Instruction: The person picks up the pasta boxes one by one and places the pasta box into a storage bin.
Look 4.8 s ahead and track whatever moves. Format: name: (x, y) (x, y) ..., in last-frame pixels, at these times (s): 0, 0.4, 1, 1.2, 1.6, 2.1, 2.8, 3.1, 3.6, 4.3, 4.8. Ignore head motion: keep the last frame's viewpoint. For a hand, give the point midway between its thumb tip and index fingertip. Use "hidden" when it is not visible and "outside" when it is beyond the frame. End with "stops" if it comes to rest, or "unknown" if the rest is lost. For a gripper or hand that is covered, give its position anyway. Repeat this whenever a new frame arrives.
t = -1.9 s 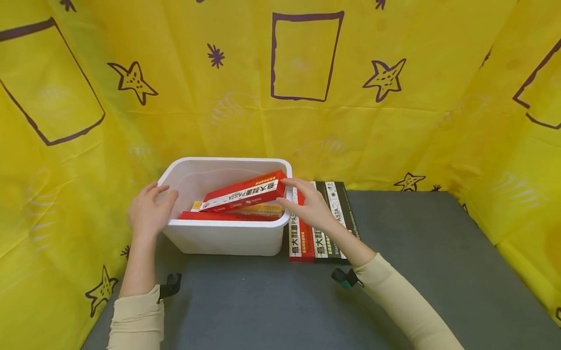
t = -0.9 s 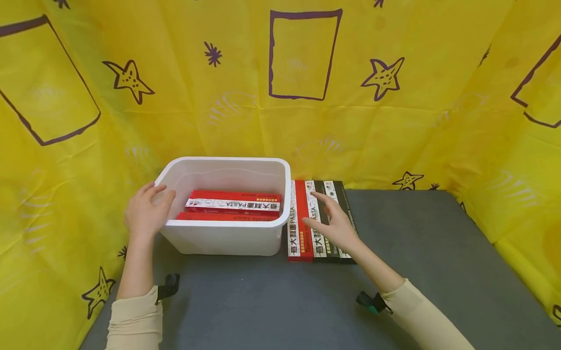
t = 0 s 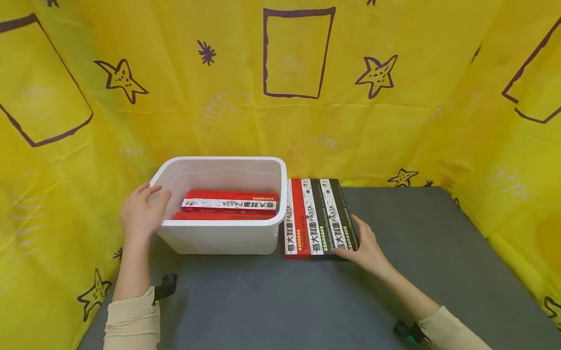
black pasta box: (338, 216) (337, 215) (337, 215) (338, 215) (338, 216) (340, 214) (349, 204) (358, 203) (361, 194) (314, 187) (288, 197)
right hand: (342, 233) (344, 241) (341, 242) (341, 242) (343, 242) (346, 239) (361, 216) (376, 210) (394, 197) (365, 187) (339, 186)

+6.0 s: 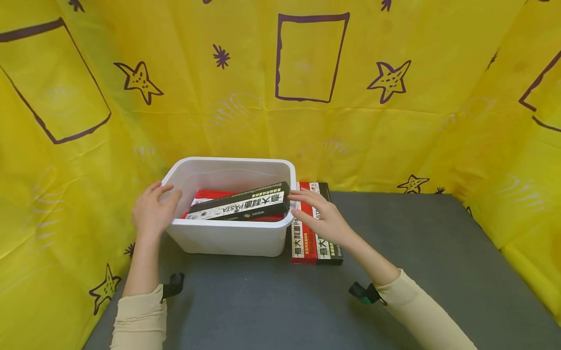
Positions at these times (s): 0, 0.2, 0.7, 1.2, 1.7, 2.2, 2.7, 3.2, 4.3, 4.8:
black pasta box: (241, 204) (231, 214) stops
black pasta box: (329, 245) (329, 245) (329, 245) (329, 245) (329, 245) (324, 218) (324, 218) (324, 219) (332, 214) (338, 212)
right hand: (288, 205) (287, 209) (302, 212) (322, 221) (327, 234) (325, 240) (322, 241) (319, 243) (339, 232) (347, 225)

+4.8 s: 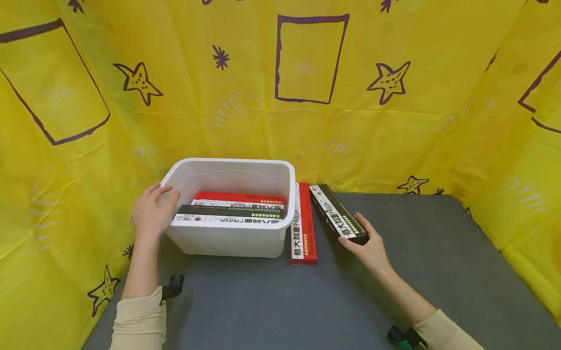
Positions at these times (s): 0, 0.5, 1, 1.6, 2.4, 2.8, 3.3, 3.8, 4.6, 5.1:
black pasta box: (337, 213) (345, 203) (337, 186) (297, 192) (274, 192) (264, 190) (246, 189) (236, 196) stops
right hand: (346, 226) (360, 217) (364, 205) (330, 197) (310, 186) (300, 183) (284, 185) (288, 193) (307, 213) (307, 234)

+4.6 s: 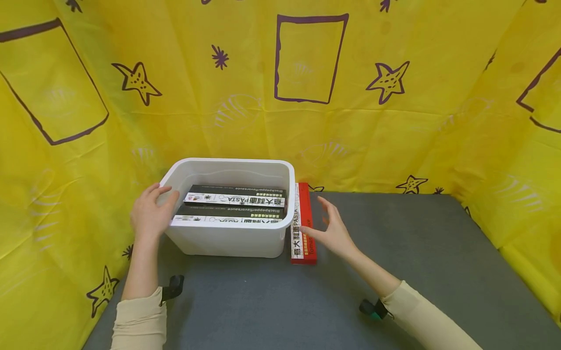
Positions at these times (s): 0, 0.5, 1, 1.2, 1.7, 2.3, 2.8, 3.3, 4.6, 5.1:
red pasta box: (302, 222) (302, 222) (303, 219) (303, 219) (302, 220) (302, 219) (303, 219) (305, 217) (324, 215) (332, 203)
right hand: (307, 213) (306, 234) (304, 243) (303, 245) (299, 246) (297, 245) (296, 245) (300, 243) (330, 227) (347, 215)

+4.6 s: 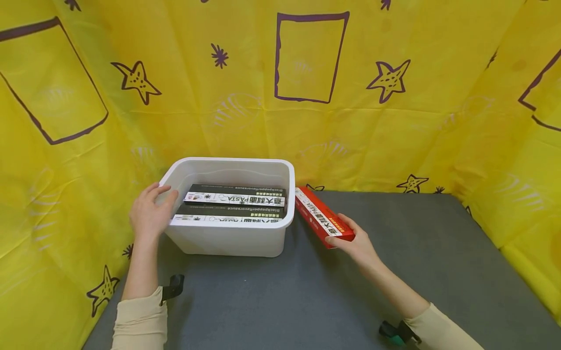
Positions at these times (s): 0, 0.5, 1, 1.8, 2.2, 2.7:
red pasta box: (323, 215) (332, 203) (326, 188) (282, 204) (272, 202) (240, 204)
right hand: (330, 227) (347, 215) (349, 207) (330, 199) (322, 195) (293, 209)

